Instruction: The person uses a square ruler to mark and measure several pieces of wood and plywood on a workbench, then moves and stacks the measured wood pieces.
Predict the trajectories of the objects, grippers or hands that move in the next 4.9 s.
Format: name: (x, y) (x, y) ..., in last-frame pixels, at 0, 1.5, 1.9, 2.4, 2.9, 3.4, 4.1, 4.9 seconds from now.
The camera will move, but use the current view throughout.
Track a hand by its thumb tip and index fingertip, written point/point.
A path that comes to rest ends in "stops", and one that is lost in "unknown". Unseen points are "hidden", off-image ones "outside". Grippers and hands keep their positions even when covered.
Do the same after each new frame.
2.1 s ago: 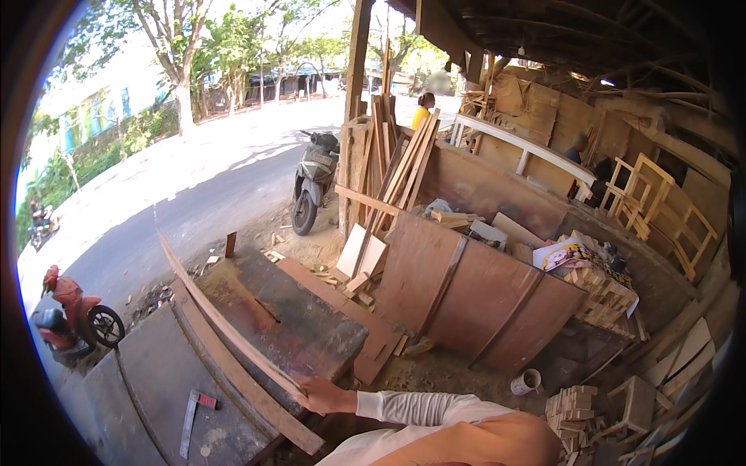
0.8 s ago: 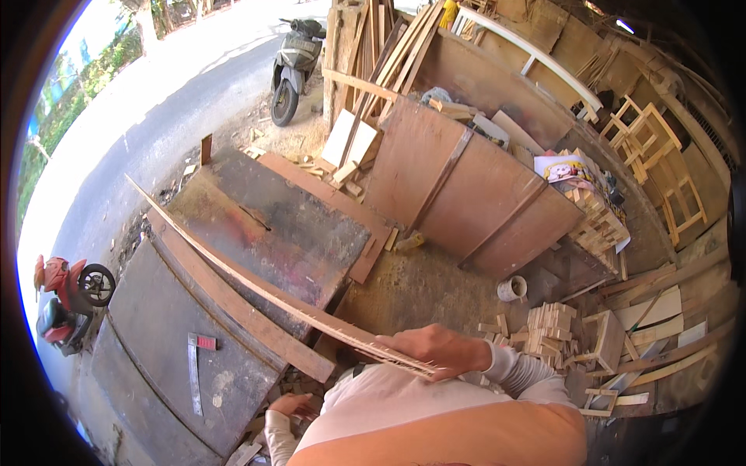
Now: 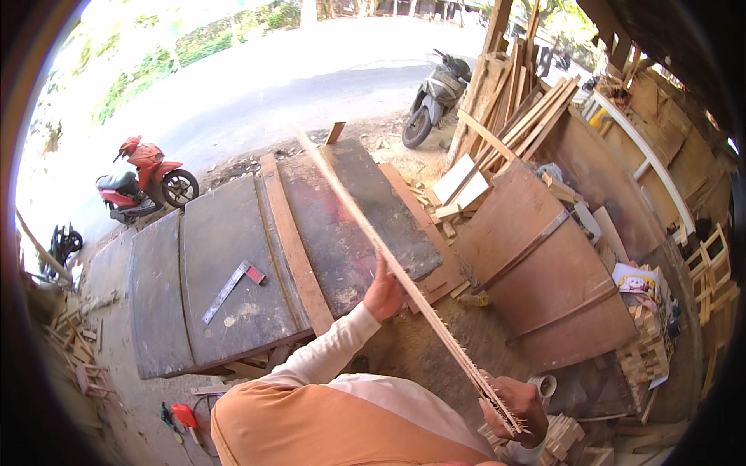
wide reddish plywood strip: (390, 262) (601, 391) (608, 410) (610, 404) hidden hidden hidden hidden
left hand: (380, 259)/(406, 266) (503, 327)/(493, 334) (461, 311)/(447, 316) (498, 321)/(486, 326) (512, 331)/(495, 340) (491, 367)/(476, 375) (448, 427)/(423, 438) (371, 433)/(362, 439)
right hand: (485, 401)/(480, 378) (655, 368)/(659, 367) (662, 381)/(667, 378) (666, 378)/(666, 375) (673, 302)/(676, 296) (565, 312)/(557, 301) (425, 369)/(414, 361) (253, 294)/(253, 278)

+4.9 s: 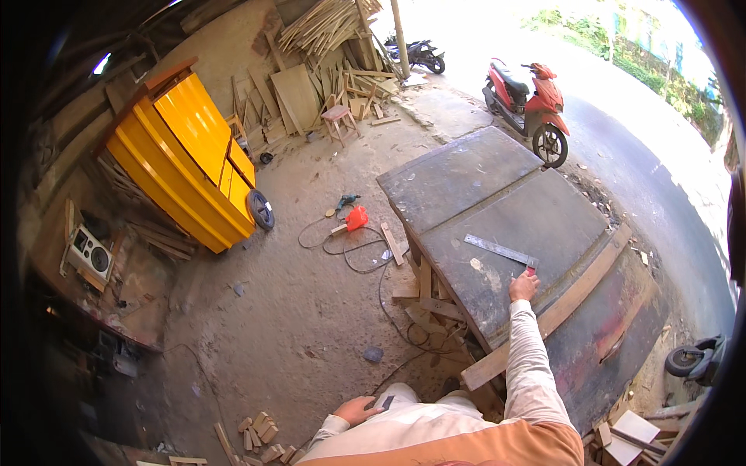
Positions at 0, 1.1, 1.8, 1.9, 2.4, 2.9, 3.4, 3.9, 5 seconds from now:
narrow wooden plank: (563, 303) (563, 303) (563, 303) (563, 303) (563, 303) (563, 303) (561, 316) (560, 315) (603, 391)
metal square ruler with red handle: (507, 253) (462, 457) (504, 413) (505, 422) (506, 435) hidden hidden hidden hidden
left hand: (381, 409)/(373, 398) (396, 362)/(407, 349) (369, 368)/(373, 355) (372, 374)/(376, 361) (386, 373)/(385, 361) (396, 376)/(395, 367) (409, 359)/(410, 348) (398, 342)/(400, 331) (416, 347)/(423, 347)
right hand: (514, 279)/(529, 275) outside (502, 407)/(504, 408) (503, 414)/(506, 414) (508, 430)/(506, 425) (505, 400)/(511, 402) (453, 379)/(466, 372) (473, 401)/(468, 392) (496, 431)/(527, 429)

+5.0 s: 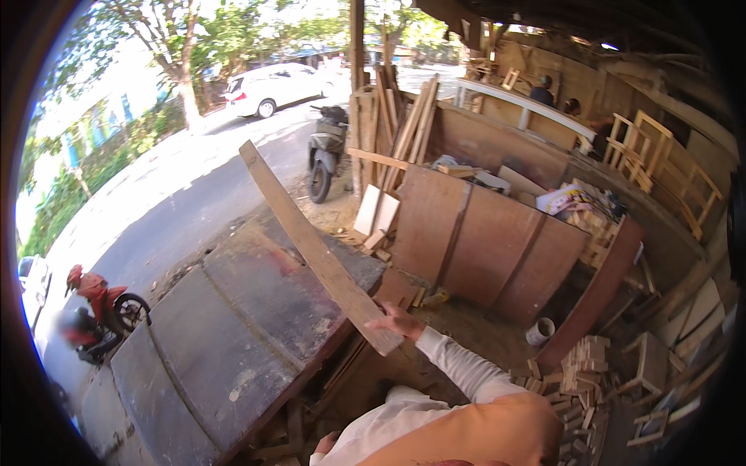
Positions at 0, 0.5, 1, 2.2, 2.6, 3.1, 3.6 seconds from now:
narrow wooden plank: (315, 250) (465, 311) (514, 372) (558, 332) (564, 315) (570, 308) (570, 308)
left hand: (343, 438)/(341, 432) (382, 411)/(387, 402) (410, 393)/(411, 388) (438, 295)/(435, 303) (445, 323)/(439, 325) (488, 313)/(473, 323) (485, 322)/(471, 336)
right hand: (369, 326)/(362, 304) (498, 402)/(499, 382) (528, 408)/(525, 406) (584, 337)/(584, 337) (590, 299)/(590, 300) (559, 254)/(556, 249) (496, 213)/(497, 203)

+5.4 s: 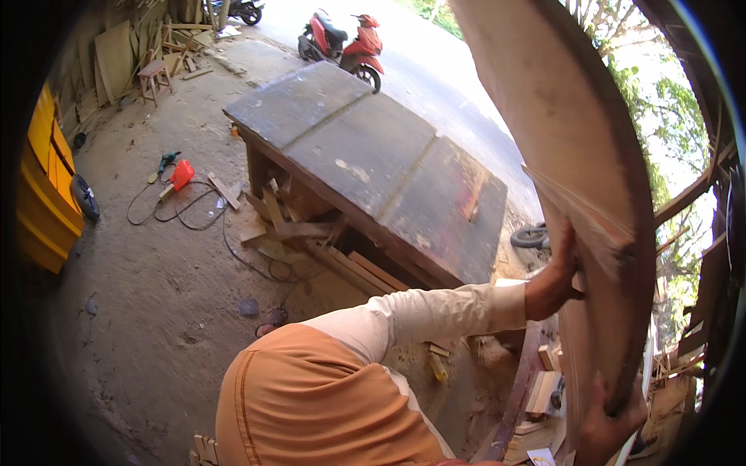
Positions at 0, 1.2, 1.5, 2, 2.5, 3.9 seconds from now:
large plywood panel with battens: (577, 198) (329, 185) (352, 186) (390, 152) stops
left hand: (560, 225)/(587, 227) (210, 204)/(227, 203) (249, 173)/(264, 177) (311, 239)/(308, 250) (361, 319)/(353, 311) (432, 398)/(425, 398)
right hand: (596, 379)/(619, 366) (250, 240)/(250, 224) (292, 231)/(311, 210) (310, 405)/(313, 417) (342, 431)/(333, 436) outside

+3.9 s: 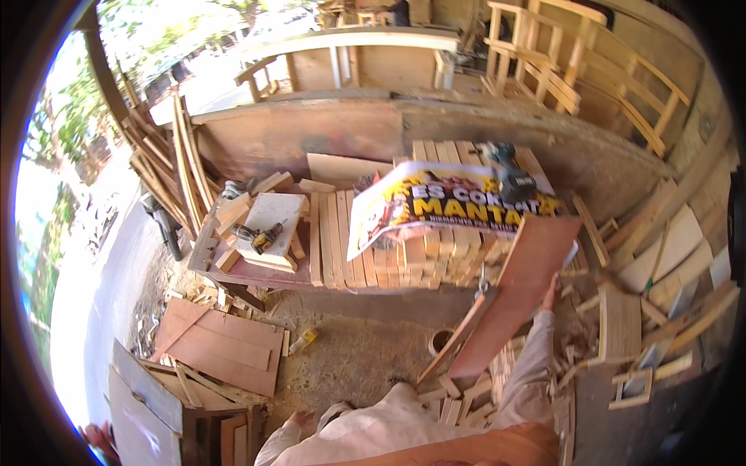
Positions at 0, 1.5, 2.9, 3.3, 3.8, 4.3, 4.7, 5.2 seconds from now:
wide reddish plywood strip: (515, 291) outside outside outside outside stops
left hand: (311, 405)/(317, 407) outside/(358, 461) outside outside outside (154, 462)/(151, 462) stops

